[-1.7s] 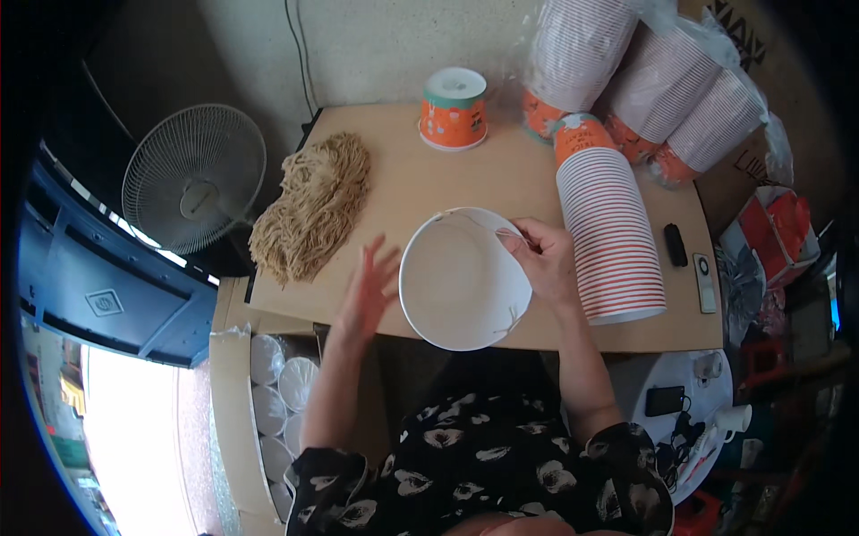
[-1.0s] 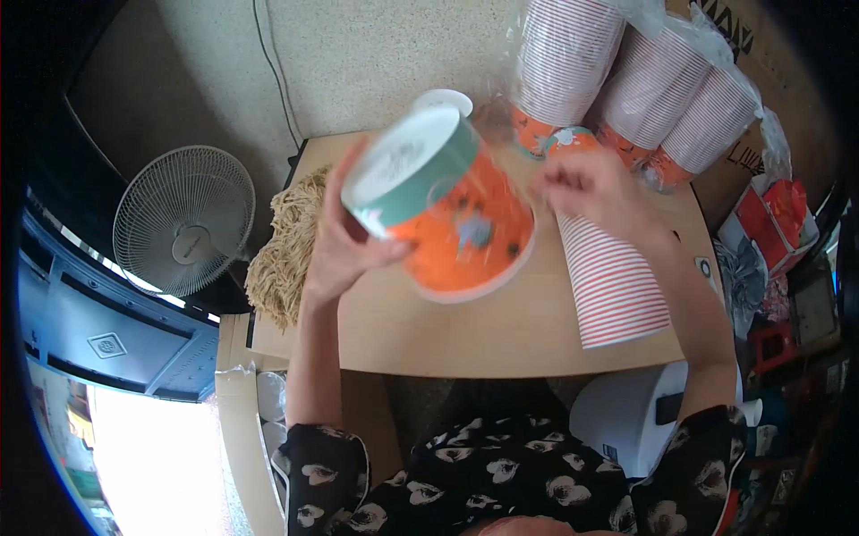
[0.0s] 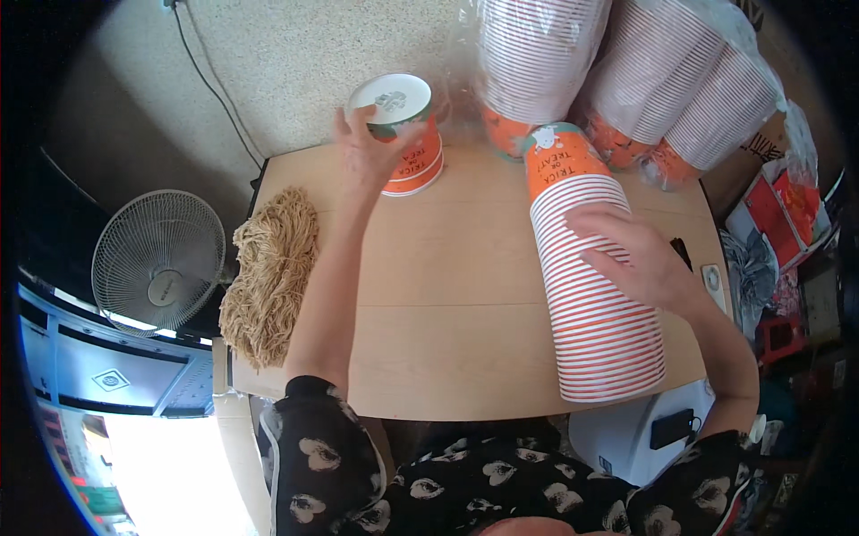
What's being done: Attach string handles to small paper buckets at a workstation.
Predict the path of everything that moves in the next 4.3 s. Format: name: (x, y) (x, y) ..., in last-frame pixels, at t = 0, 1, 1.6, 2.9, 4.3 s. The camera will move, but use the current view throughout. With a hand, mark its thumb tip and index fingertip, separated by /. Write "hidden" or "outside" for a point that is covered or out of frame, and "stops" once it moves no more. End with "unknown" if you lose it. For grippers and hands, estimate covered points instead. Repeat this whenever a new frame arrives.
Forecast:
orange paper bucket with string handle: (400, 127) (329, 73) (334, 60) (364, 100) (422, 153)
left hand: (420, 132)/(367, 100) (279, 34)/(301, 53) (272, 15)/(301, 36) (340, 71)/(330, 65) (431, 152)/(395, 116)
right hand: (590, 253)/(576, 223) (538, 186)/(518, 176) (417, 95)/(394, 83) (423, 103)/(408, 102) (523, 153)/(504, 139)

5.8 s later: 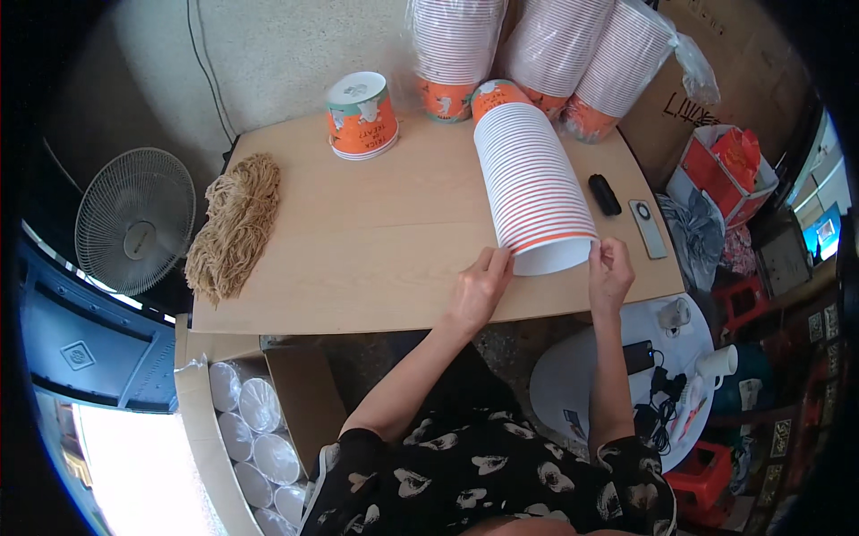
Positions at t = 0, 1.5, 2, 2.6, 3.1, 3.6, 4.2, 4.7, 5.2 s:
orange paper bucket: (552, 252) (355, 273) (415, 237) (405, 254) (396, 266) (389, 273) (398, 270) (400, 263) (400, 258)
plastic-wrapped stack of paper buckets: (454, 51) (454, 51) (454, 51) (454, 51) (448, 19) (430, 22) (448, 9) (161, 293) (131, 494)
left hand: (507, 260)/(504, 258) (314, 287)/(317, 276) (367, 260)/(355, 230) outside outside outside outside unknown
right hand: (595, 244)/(600, 245) (454, 313)/(460, 276) (453, 260)/(450, 254) (447, 283)/(450, 253) (444, 297)/(439, 265) (438, 300)/(433, 262) (444, 293)/(441, 259) (448, 282)/(443, 265) (454, 260)/(453, 255)

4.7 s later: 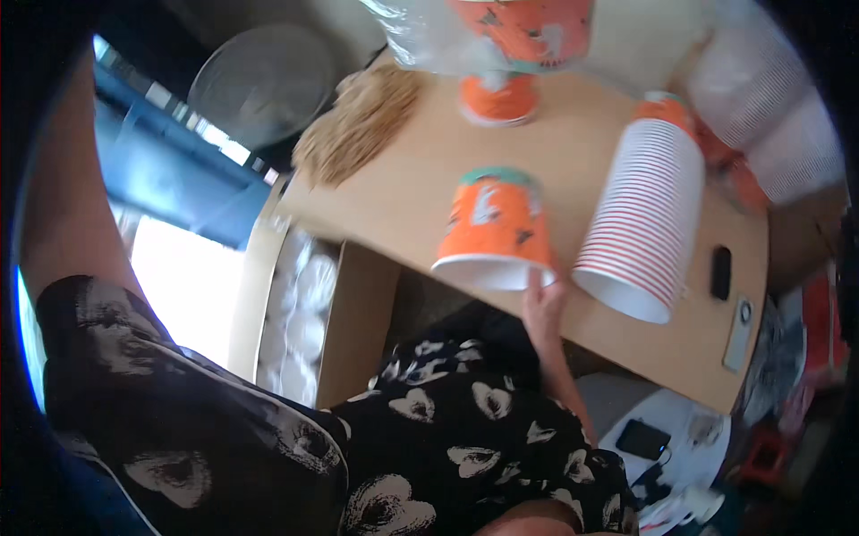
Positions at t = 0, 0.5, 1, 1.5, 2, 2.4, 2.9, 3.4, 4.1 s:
orange paper bucket with string handle: (498, 91) (498, 91) (498, 91) (498, 91) (498, 91) (498, 91) (498, 91) (498, 91) (479, 58)
orange paper bucket: (495, 230) (497, 228) (521, 233) (513, 232) (496, 238) (494, 228) (480, 196) (499, 193) (537, 229)
unwrapped stack of paper buckets: (644, 212) (644, 212) (644, 212) (644, 212) (644, 212) (648, 197) (632, 164) (651, 156) (648, 159)
plastic-wrapped stack of paper buckets: (236, 191) (158, 319) (257, 390) (260, 403) (226, 368) stops
right hand: (530, 273)/(535, 254) (546, 257)/(549, 250) (545, 264)/(565, 236) (537, 264)/(554, 243) (527, 275)/(535, 255) (520, 280)/(530, 262) (520, 260)/(524, 258) (542, 252)/(536, 249) (568, 273)/(559, 271)

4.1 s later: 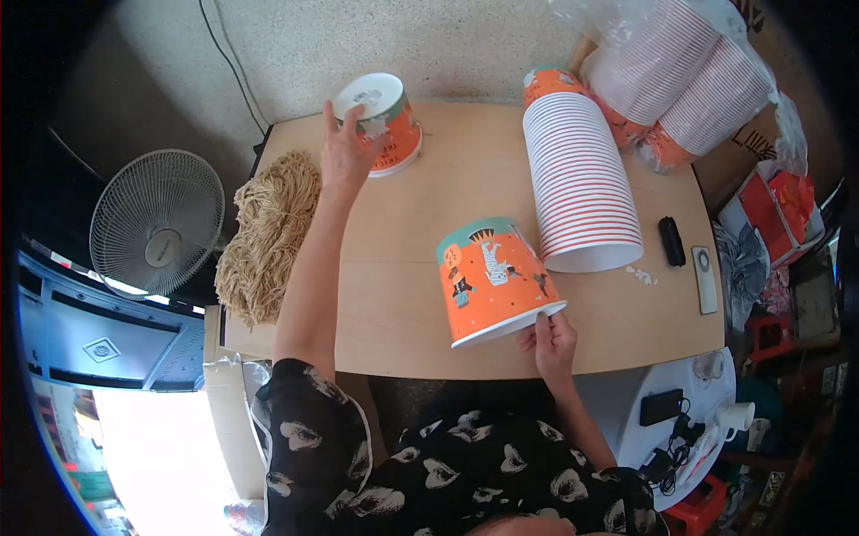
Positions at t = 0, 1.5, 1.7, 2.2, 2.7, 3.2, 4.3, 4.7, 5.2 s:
orange paper bucket with string handle: (378, 122) (375, 115) (368, 108) (366, 98) (376, 112) (386, 110) (378, 109) stops
orange paper bucket: (495, 283) (484, 314) (483, 317) (484, 318) (479, 318) (480, 318) (492, 286) (471, 302) (478, 298)
left hand: (389, 139)/(364, 107) (405, 156)/(330, 129) (391, 145)/(321, 114) (377, 82)/(345, 98) (375, 75)/(345, 100) (376, 105)/(363, 67) (381, 245)/(384, 225) (409, 332)/(404, 308) (406, 310)/(415, 310)
right hand: (541, 313)/(531, 313) (527, 329)/(522, 327) (525, 332)/(522, 326) (525, 334)/(523, 319) (525, 332)/(522, 318) (524, 332)/(523, 318) (532, 314)/(527, 310) (528, 333)/(531, 312) (483, 373)/(533, 283)

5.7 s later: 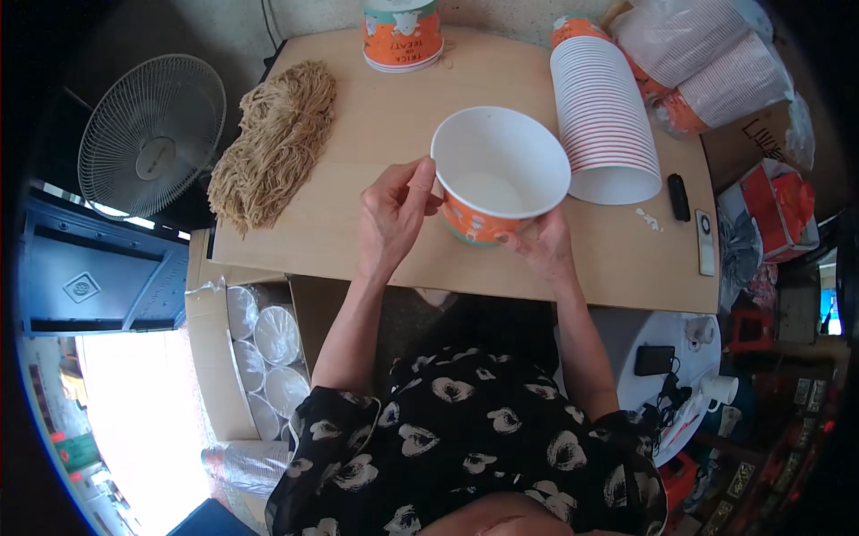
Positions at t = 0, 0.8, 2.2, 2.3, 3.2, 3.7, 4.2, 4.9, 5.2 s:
orange paper bucket: (497, 174) (479, 170) (491, 170) stops
left hand: (427, 168)/(432, 165) (439, 170)/(430, 127) (362, 192)/(363, 171) (350, 186)/(350, 170) (277, 206)/(274, 194) (319, 228)/(298, 201) (317, 240)/(321, 227) (294, 187)/(291, 171) (328, 241)/(323, 237)
right hand: (497, 236)/(531, 172) (475, 198)/(528, 135) (480, 232)/(537, 186) (480, 232)/(537, 186) (510, 259)/(516, 236) (509, 261)/(512, 238) (507, 261)/(509, 242) (507, 263)/(507, 245) (506, 263)/(505, 247)

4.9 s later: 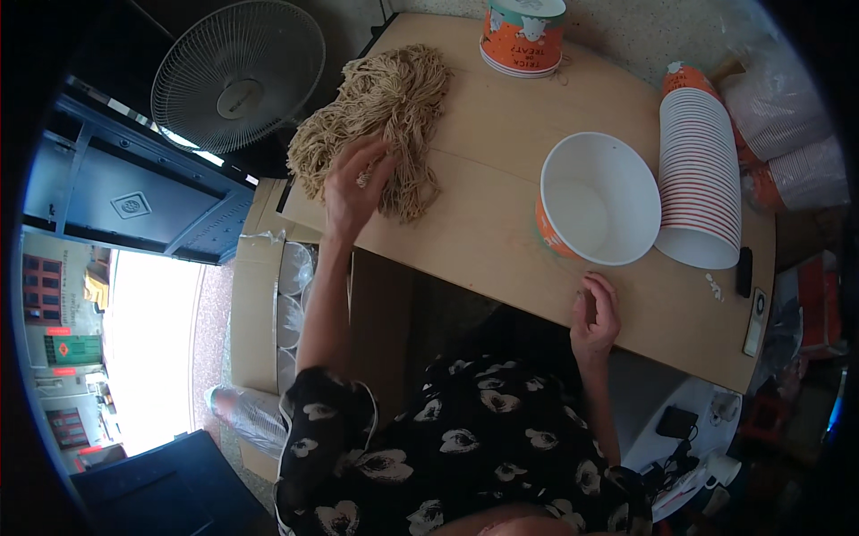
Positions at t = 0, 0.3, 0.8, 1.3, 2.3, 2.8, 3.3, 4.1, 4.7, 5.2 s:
orange paper bucket: (597, 200) (597, 200) (597, 200) (597, 200) (597, 200) (597, 200) (594, 208) (594, 205) (612, 208) (610, 221)
piece of twine: hidden hidden (462, 276) (532, 318) (560, 357) (597, 339) (590, 312) (594, 302) (608, 301) (622, 338)
left hand: (393, 163)/(393, 147) (414, 226)/(410, 222) (482, 316)/(477, 308) (538, 366)/(531, 364) (556, 364)/(549, 359) (571, 262)/(593, 246) (585, 273)/(604, 260) (586, 253)/(600, 244) (616, 265)/(608, 267) (649, 267)/(632, 266)
right hand: (582, 296)/(587, 279) (581, 296)/(584, 280) (538, 321)/(533, 297) (546, 367)/(549, 345) (562, 372)/(565, 368) (597, 320)/(603, 324) (590, 293)/(593, 297) (589, 274)/(592, 276) (603, 279)/(609, 263) (629, 281)/(638, 255)

